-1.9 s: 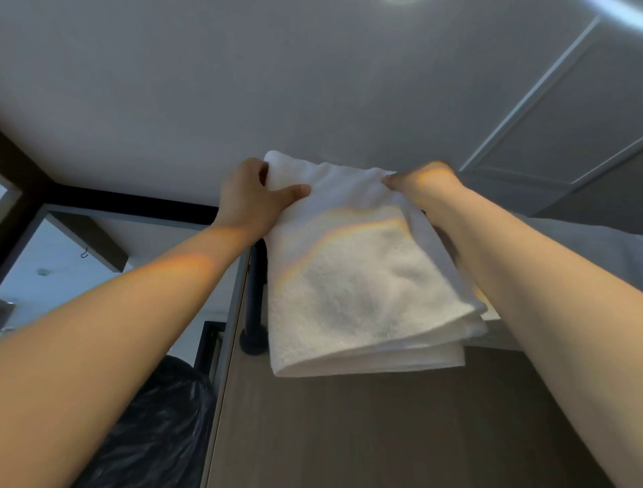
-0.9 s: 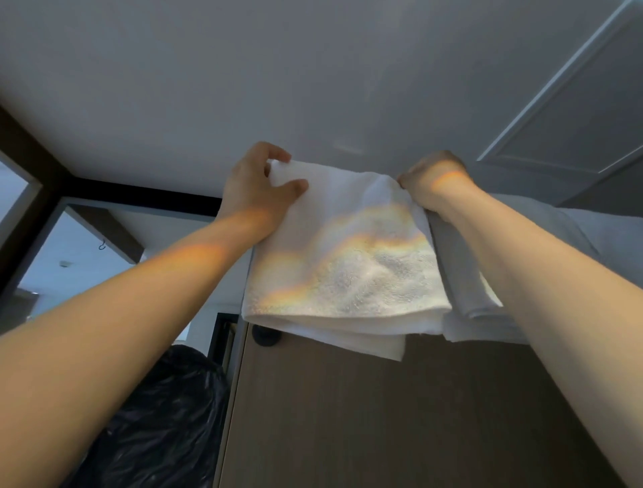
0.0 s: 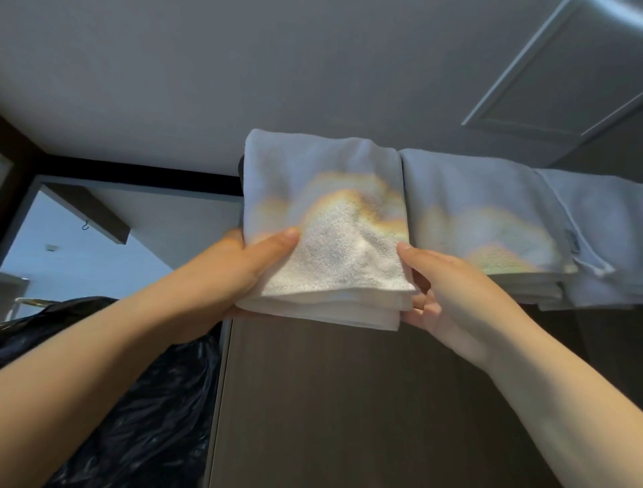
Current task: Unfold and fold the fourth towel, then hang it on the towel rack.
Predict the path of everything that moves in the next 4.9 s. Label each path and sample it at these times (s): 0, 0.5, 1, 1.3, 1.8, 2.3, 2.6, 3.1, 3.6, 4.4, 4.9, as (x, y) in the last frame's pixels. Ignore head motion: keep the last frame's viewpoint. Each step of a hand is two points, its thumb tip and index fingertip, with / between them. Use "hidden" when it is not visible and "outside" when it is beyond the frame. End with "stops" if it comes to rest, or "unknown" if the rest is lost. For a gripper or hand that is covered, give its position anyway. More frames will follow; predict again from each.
folded white terry towel: (327, 226) (319, 224) (323, 227) (325, 220) (326, 218) (331, 210) (336, 196) (332, 206) (334, 207) (320, 215) (318, 216)
left hand: (307, 227)/(297, 235) (268, 246)/(276, 242) (276, 276)/(280, 242) (279, 263)/(290, 223) (272, 258)/(285, 210) (278, 180)/(279, 175) (282, 170)/(273, 150) (295, 195)/(297, 202) (299, 210)/(296, 223) (278, 248)/(280, 254) (273, 254)/(270, 271)
right hand: (390, 247)/(390, 269) (389, 275)/(363, 277) (395, 281)/(385, 291) (382, 234)/(392, 233) (383, 204)/(371, 221) (375, 166)/(370, 173) (366, 151)/(388, 152) (378, 154)/(402, 135) (379, 222)/(382, 218) (380, 261)/(377, 274) (385, 272)/(382, 280)

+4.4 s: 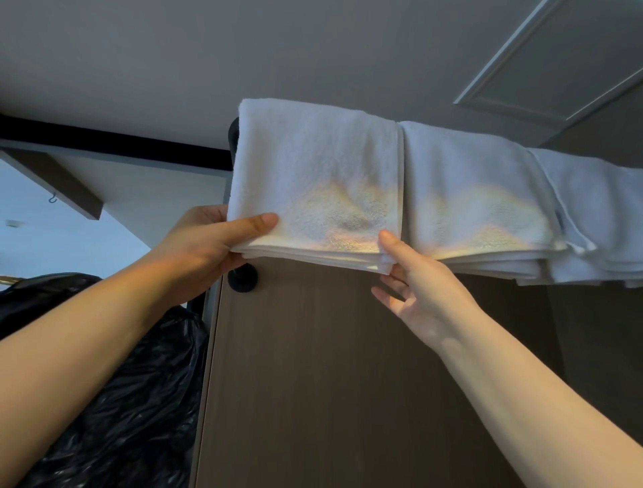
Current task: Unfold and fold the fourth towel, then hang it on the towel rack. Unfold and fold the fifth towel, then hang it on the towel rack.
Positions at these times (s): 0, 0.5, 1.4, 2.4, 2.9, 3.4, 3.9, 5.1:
left hand: (274, 218)/(275, 225) (269, 225)/(265, 243) (272, 233)/(260, 224) unknown
right hand: (377, 234)/(373, 248) (383, 245)/(379, 253) (378, 249)/(382, 256) outside unknown

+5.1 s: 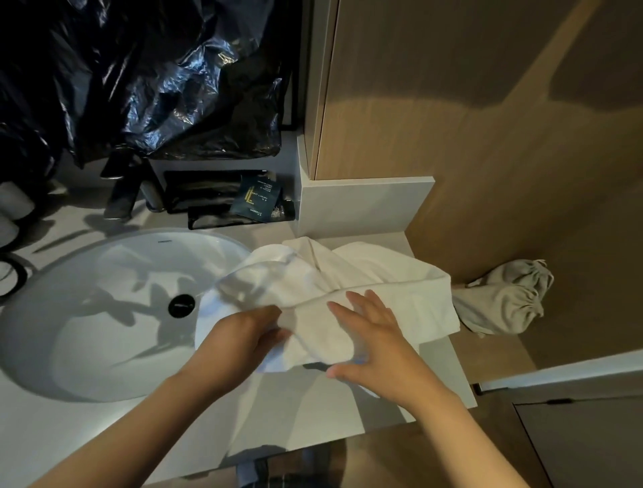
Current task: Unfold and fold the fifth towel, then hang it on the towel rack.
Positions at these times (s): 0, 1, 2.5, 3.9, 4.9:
white hemmed towel: (327, 302) (329, 313) (358, 296) (347, 260) (350, 282)
left hand: (287, 324)/(274, 335) (288, 297)/(282, 312) (297, 319)/(295, 274) (245, 145)/(246, 168) (346, 177)/(354, 191)
right hand: (326, 363)/(329, 300) (372, 286)/(365, 289) (447, 258)/(444, 256) (450, 128)/(435, 151) (378, 185)/(376, 200)

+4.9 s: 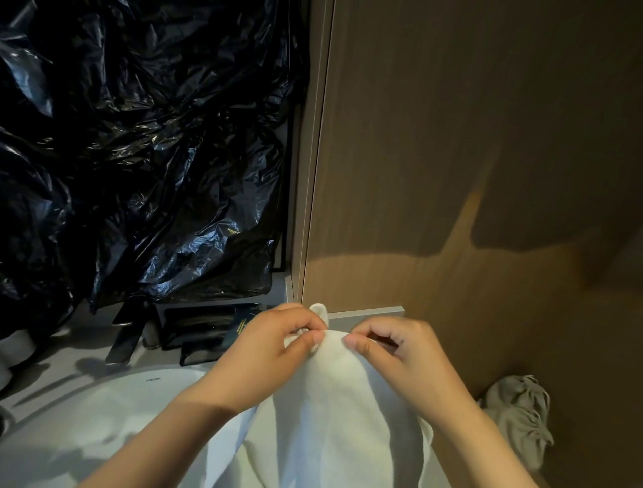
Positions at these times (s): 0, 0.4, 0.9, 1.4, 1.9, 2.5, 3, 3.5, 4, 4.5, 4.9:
white hemmed towel: (337, 418) (309, 412) (337, 430) (333, 437) (298, 421) (297, 426) (330, 445) (322, 443) (321, 430) (363, 406) (345, 433)
left hand: (320, 331)/(327, 342) (263, 307)/(269, 317) (361, 352)/(357, 303) (331, 357)/(340, 366) (266, 324)/(277, 329) (245, 334)/(256, 337) (322, 350)/(333, 317) (312, 336)/(319, 342) (294, 311)/(300, 316) (315, 311)/(316, 304) (301, 376)/(290, 357)
right hand: (344, 337)/(344, 349) (388, 361)/(394, 385) (370, 321)/(365, 338) (358, 326)/(350, 331) (352, 364)/(352, 331) (391, 323)/(386, 336) (362, 337)/(361, 355) (379, 358)/(375, 356) (425, 353)/(411, 356) (449, 304)/(435, 312) (424, 342)/(414, 335)

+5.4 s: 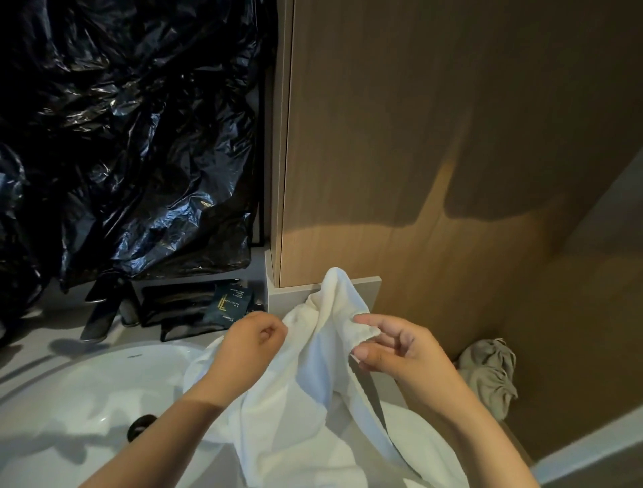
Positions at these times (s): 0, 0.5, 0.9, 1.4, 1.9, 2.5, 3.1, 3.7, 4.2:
white hemmed towel: (316, 397) (302, 411) (298, 423) (304, 420) (299, 404) (289, 392) (289, 322) (310, 303) (315, 293)
left hand: (278, 331)/(281, 344) (280, 329)/(282, 341) (276, 336)/(283, 345) (288, 341)/(292, 340) (271, 318)/(272, 322) (276, 297)/(279, 297) (243, 175)/(248, 174) (213, 163)/(222, 166) (202, 157)/(209, 157)
right hand: (355, 348)/(350, 323) (299, 320)/(305, 330) (285, 335)/(290, 335) (297, 328)/(294, 329) (310, 311)/(301, 300) (288, 294)/(295, 311) (333, 253)/(354, 271) (374, 240)/(424, 256) (405, 233)/(437, 248)

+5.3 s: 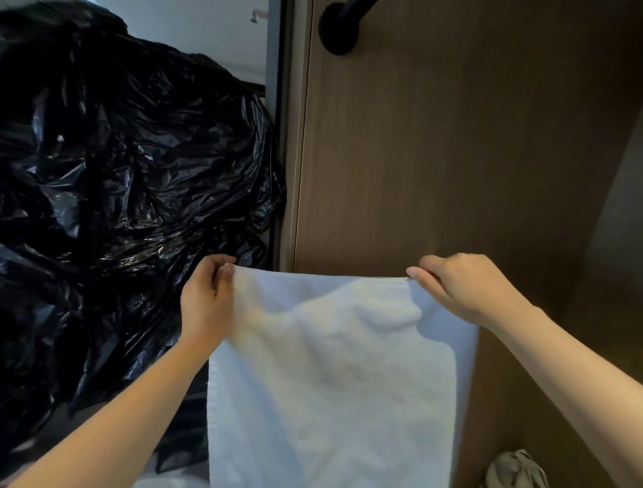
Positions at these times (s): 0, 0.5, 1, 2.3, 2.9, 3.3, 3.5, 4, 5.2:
white hemmed towel: (337, 382) (330, 395) (338, 390) (339, 474) (347, 463) (363, 472) (369, 476) (340, 466) outside
left hand: (224, 266)/(233, 262) (229, 277)/(235, 274) (244, 274)/(246, 272) (332, 386)/(327, 381) (320, 410)/(308, 405) (333, 434)/(309, 459) (313, 453)/(283, 472) (284, 402)/(266, 411) outside
right hand: (412, 267)/(429, 278) (412, 287)/(437, 309) (426, 287)/(450, 321) (341, 356)/(347, 373) (378, 319)/(378, 326) (397, 309)/(395, 319) (420, 302)/(421, 313) (466, 314)/(461, 321) (474, 346)/(467, 351)

